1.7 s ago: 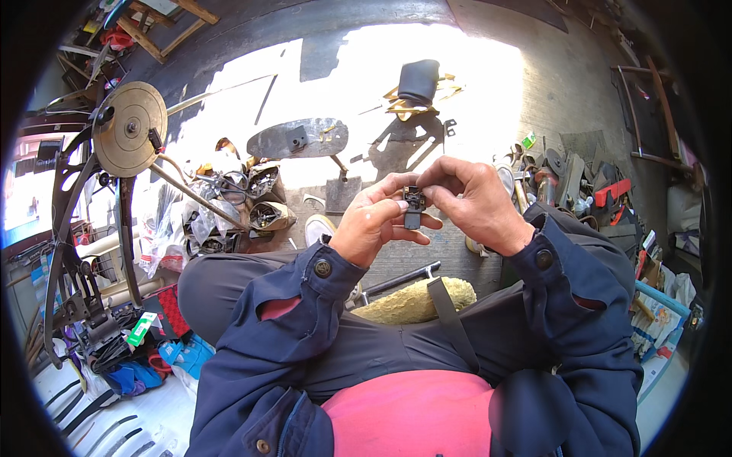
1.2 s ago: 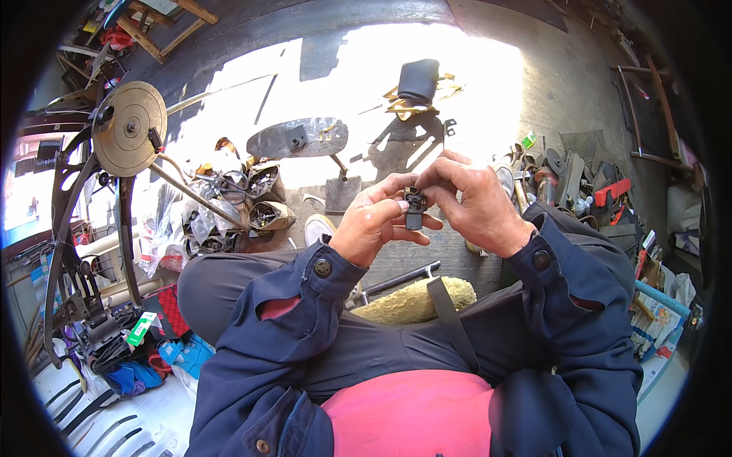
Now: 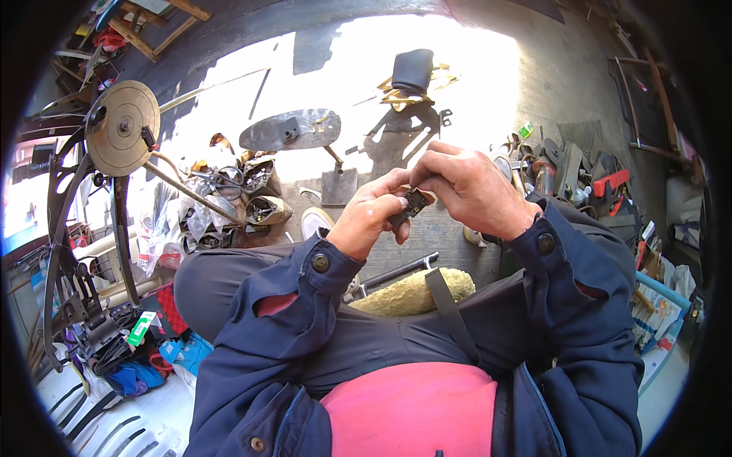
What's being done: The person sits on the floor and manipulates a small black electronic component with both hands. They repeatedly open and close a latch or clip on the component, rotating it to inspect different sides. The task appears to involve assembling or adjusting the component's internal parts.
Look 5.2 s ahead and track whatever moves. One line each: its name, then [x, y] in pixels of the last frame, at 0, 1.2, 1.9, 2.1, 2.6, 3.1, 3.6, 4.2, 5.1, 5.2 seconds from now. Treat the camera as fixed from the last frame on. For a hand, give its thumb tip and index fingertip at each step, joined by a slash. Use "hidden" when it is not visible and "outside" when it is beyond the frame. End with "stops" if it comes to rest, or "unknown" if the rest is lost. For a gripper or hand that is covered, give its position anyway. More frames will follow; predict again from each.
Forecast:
right hand: [429, 184]/[424, 180] [426, 170]/[421, 168] [422, 175]/[423, 177] [422, 174]/[424, 178] [423, 175]/[423, 174] [425, 175]/[424, 173] [432, 171]/[424, 169] [426, 177]/[421, 173] stops

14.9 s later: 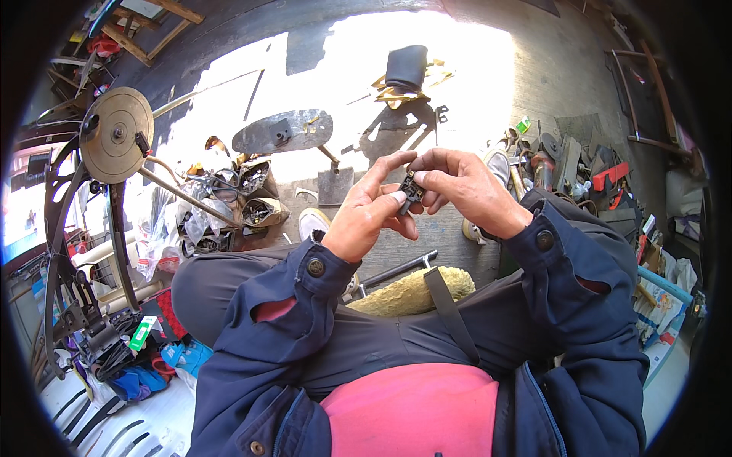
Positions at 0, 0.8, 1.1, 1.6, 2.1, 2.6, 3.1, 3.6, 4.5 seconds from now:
small black electronic component: [409, 192] [409, 188] [410, 195] [413, 210] [413, 213] [415, 209] [415, 214] stops
left hand: [402, 197]/[411, 157] [399, 190]/[410, 164] [400, 194]/[415, 172] [403, 206]/[425, 189] [403, 213]/[427, 192] [405, 209]/[425, 189] [408, 210]/[430, 197] stops
right hand: [419, 175]/[411, 174] [426, 172]/[423, 168] [425, 182]/[424, 175] [430, 198]/[432, 192] [432, 206]/[436, 199] [437, 202]/[438, 191] [432, 207]/[436, 200] [437, 209]/[439, 202] [436, 203]/[439, 198]

